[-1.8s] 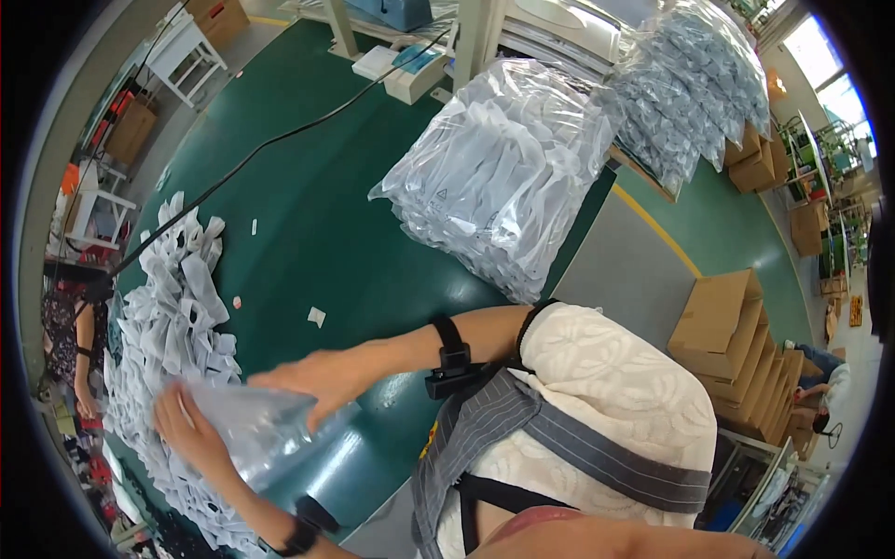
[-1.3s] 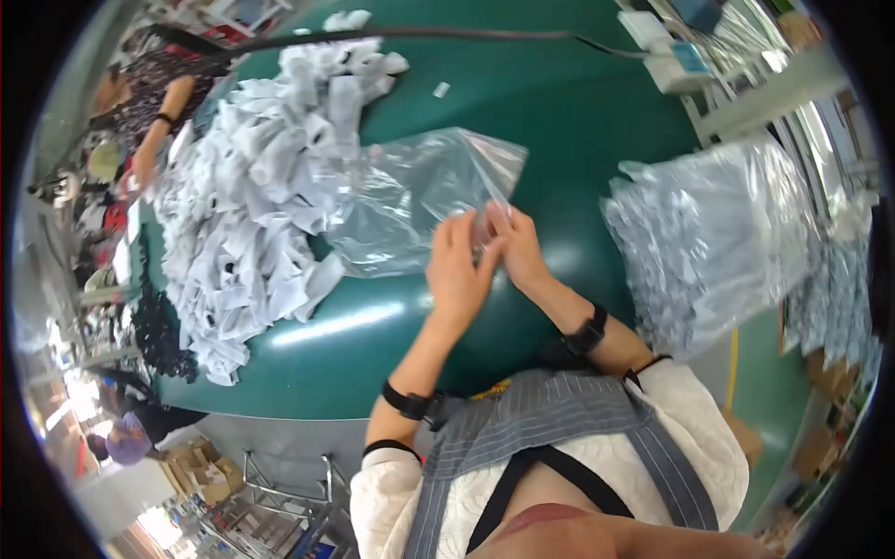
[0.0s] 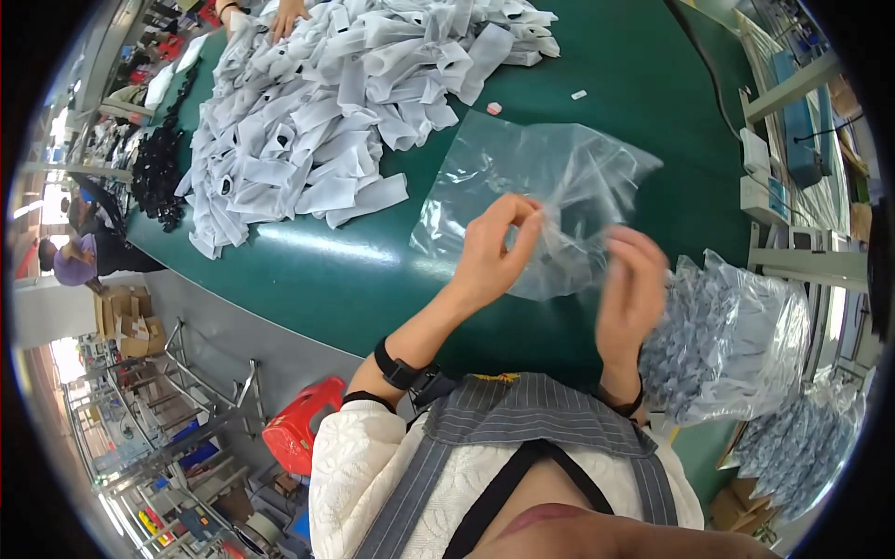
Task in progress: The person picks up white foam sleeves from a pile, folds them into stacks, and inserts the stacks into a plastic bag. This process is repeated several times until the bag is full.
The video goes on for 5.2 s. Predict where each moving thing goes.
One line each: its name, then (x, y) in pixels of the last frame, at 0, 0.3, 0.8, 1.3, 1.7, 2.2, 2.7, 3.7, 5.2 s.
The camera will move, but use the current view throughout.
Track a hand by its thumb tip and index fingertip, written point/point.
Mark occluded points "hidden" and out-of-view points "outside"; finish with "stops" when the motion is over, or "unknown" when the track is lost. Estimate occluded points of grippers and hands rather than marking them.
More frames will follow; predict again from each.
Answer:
clear plastic bag: (538, 203) (492, 232) (521, 136) (524, 160) (344, 217) (300, 224) stops
stack of white foam sleeves: hidden hidden hidden hidden hidden hidden (447, 186) (477, 267) (517, 263)
left hand: (532, 211)/(533, 216) (569, 329)/(573, 310) (449, 136)/(453, 131) (473, 169)/(471, 160) (266, 253)/(256, 245) (279, 262)/(277, 253) (398, 243)/(393, 220) (464, 270)/(466, 259) (511, 287)/(512, 246)
right hand: (615, 257)/(617, 235) (434, 215)/(439, 207) (528, 110)/(537, 82) (413, 39)/(405, 44) (449, 2)/outside (432, 97)/(434, 78) (473, 185)/(452, 164) (516, 215)/(510, 196) (550, 171)/(552, 157)

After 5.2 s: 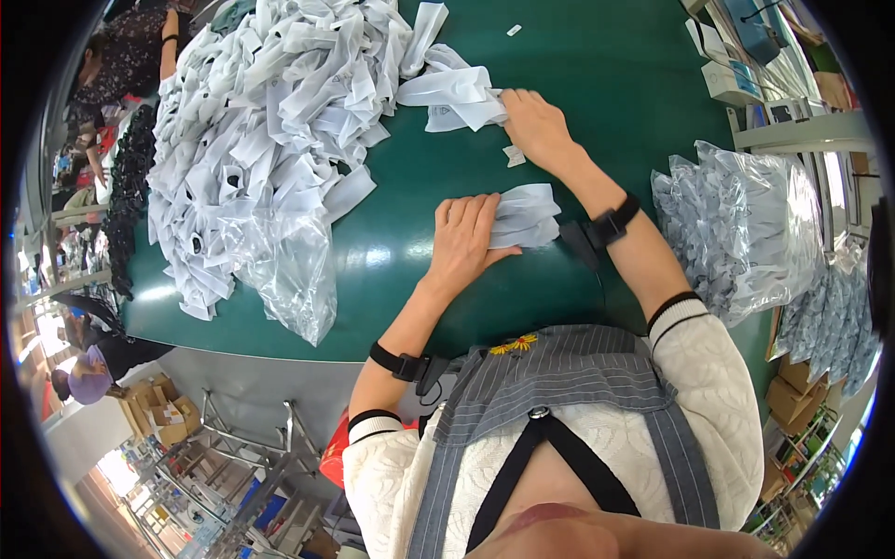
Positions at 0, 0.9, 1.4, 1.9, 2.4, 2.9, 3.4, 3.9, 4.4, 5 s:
clear plastic bag: (282, 261) (282, 261) (282, 261) (282, 261) (363, 288) (356, 306) (321, 308) (329, 313) (332, 305) (332, 305)
stack of white foam sleeves: (510, 218) (486, 241) (474, 243) (451, 254) (362, 302) (332, 294) (300, 285) (305, 277) stops
stack of white foam sleeves: hidden hidden hidden hidden hidden hidden hidden hidden (348, 235) (477, 268)
left hand: (514, 247)/(498, 203) (484, 278)/(460, 231) (469, 280)/(445, 230) (360, 306)/(324, 288) (411, 361)/(410, 349) (355, 383)/(339, 374) (295, 381)/(289, 371) (307, 386)/(287, 377) (334, 425)/(305, 433) (490, 286)/(488, 266)
right hand: (509, 108)/(506, 92) (463, 133)/(447, 123) (471, 244)/(447, 212) (455, 300)/(406, 263) (373, 349)/(326, 321) (321, 358)/(304, 297) (283, 323)/(260, 299) (274, 246)/(248, 240) (375, 236)/(339, 223) (515, 265)/(524, 249)

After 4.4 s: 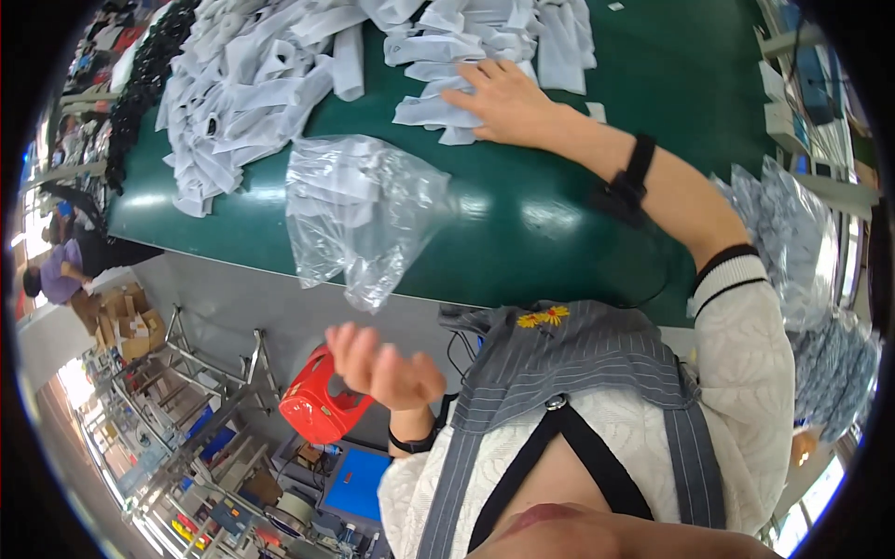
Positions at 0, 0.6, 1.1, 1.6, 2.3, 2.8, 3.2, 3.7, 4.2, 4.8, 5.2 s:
stack of white foam sleeves: (447, 112) (584, 189) (569, 208) (583, 234) (600, 226) (601, 201) (598, 203) (585, 194) (553, 190) (504, 228) (389, 270)
left hand: (391, 332)/(354, 333) (590, 212)/(601, 187) (582, 224)/(593, 194) (570, 234)/(582, 216) (586, 239)/(602, 213) (596, 226)/(598, 190) (587, 223)/(589, 186) (582, 224)/(581, 188) (554, 221)/(553, 178) (401, 282)/(371, 264) (355, 299)/(341, 291)
right hand: (477, 124)/(444, 93) (617, 199)/(627, 187) (606, 219)/(612, 216) (618, 172)/(621, 162) (605, 166)/(596, 149) (628, 144)/(618, 120) (619, 161)/(607, 141) (619, 157)/(603, 147) (563, 225)/(550, 156) (521, 257)/(490, 198) (409, 289)/(364, 242)

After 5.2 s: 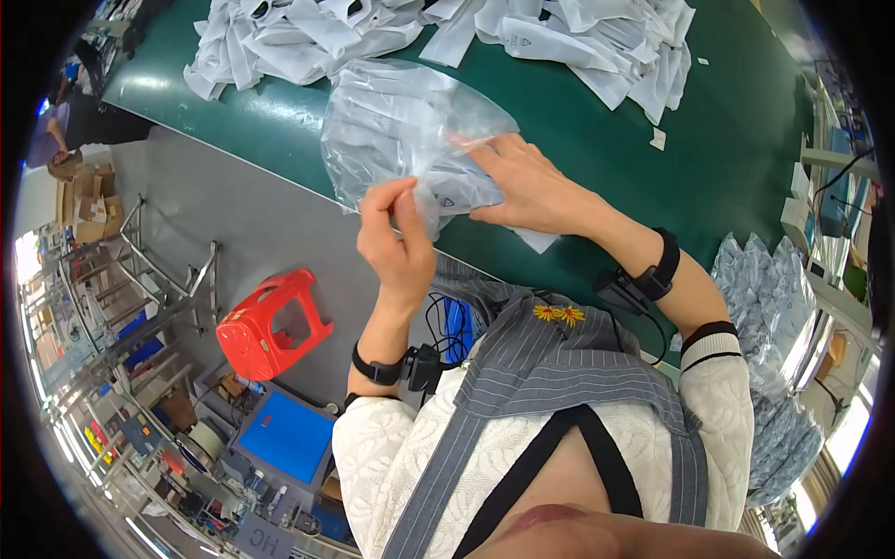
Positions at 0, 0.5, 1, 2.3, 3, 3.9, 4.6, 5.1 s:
clear plastic bag: (408, 140) (400, 146) (400, 155) (434, 145) (434, 145) (434, 145) (388, 155) (426, 143)
stack of white foam sleeves: (468, 179) (371, 176) (385, 173) (586, 172) (640, 186) (614, 176) (353, 176) (383, 169)
left hand: (424, 195)/(418, 175) (421, 223)/(426, 213) (401, 230)/(396, 219) (535, 205)/(544, 175) (623, 207)/(644, 148) (478, 202)/(459, 156) (407, 206)/(418, 182) (425, 229)/(429, 201)
right hand: (481, 210)/(454, 135) (375, 196)/(348, 154) (430, 194)/(410, 149) (621, 206)/(633, 157) (650, 187)/(667, 139) (619, 208)/(638, 151) (361, 205)/(346, 201) (377, 187)/(368, 144)

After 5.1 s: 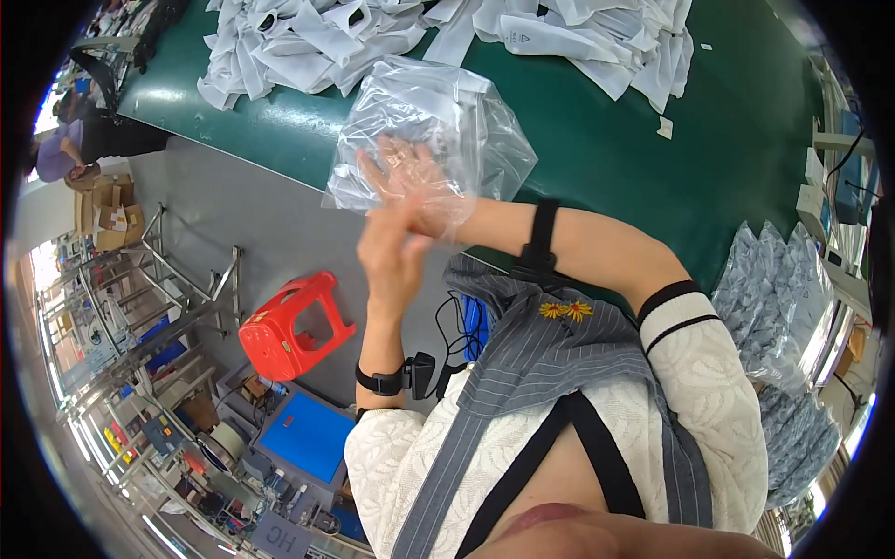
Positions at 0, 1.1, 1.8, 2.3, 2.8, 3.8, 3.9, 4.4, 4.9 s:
clear plastic bag: (427, 144) (444, 121) (459, 125) stops
stack of white foam sleeves: (385, 170) (396, 143) stops
stack of white foam sleeves: hidden hidden (667, 126) (681, 180) (678, 194) (688, 181) (678, 176) (688, 208) (678, 197)
left hand: (421, 223)/(423, 196) (407, 127)/(405, 107) (662, 164)/(680, 139) (664, 186)/(683, 165) (669, 202)/(682, 192) (676, 198)/(693, 163) (672, 197)/(689, 156) (671, 232)/(697, 186) (658, 227)/(678, 185)
right hand: (378, 187)/(367, 146) (467, 130)/(463, 110) (676, 151)/(683, 123) (708, 199)/(701, 193) (697, 208)/(695, 188) (703, 158)/(695, 140) (701, 172)/(693, 154) (701, 120)/(707, 114) (694, 176)/(688, 157)

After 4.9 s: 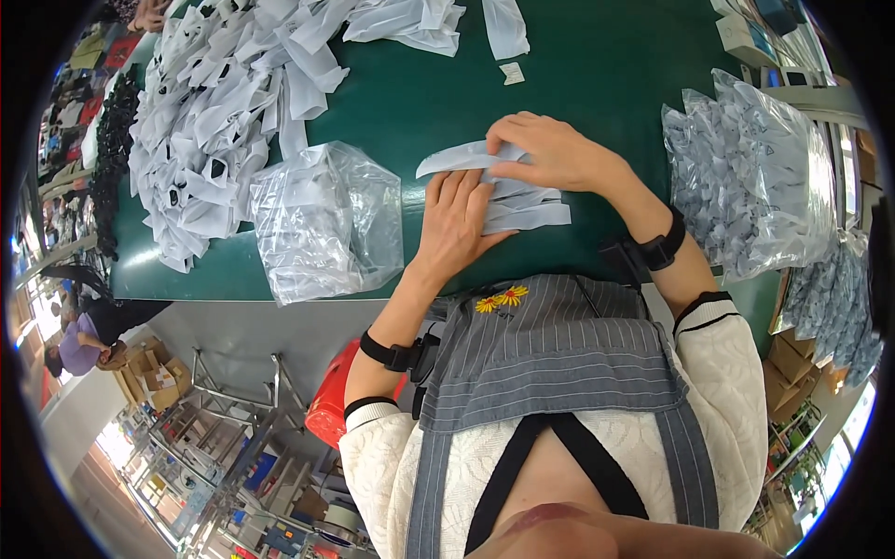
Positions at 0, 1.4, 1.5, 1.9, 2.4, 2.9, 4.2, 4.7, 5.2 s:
clear plastic bag: (326, 222) (326, 222) (326, 222) (314, 242) (273, 260) (279, 253) (284, 249) (284, 249) (267, 229)
stack of white foam sleeves: (503, 189) (465, 214) (459, 218) (371, 258) (249, 270) (255, 259) (253, 255) (255, 251) (240, 220)
left hand: (507, 228)/(491, 179) (470, 246)/(447, 206) (460, 251)/(433, 211) (324, 296)/(296, 282) (247, 313)/(241, 294) (260, 308)/(253, 286) (262, 317)/(247, 304) (271, 313)/(255, 301) (232, 289)/(237, 270)
right hand: (511, 152)/(490, 138) (488, 245)/(443, 189) (487, 246)/(442, 192) (416, 274)/(355, 235) (259, 289)/(227, 268) (252, 265)/(221, 254) (271, 271)/(229, 246) (259, 261)/(223, 249) (283, 239)/(253, 205)

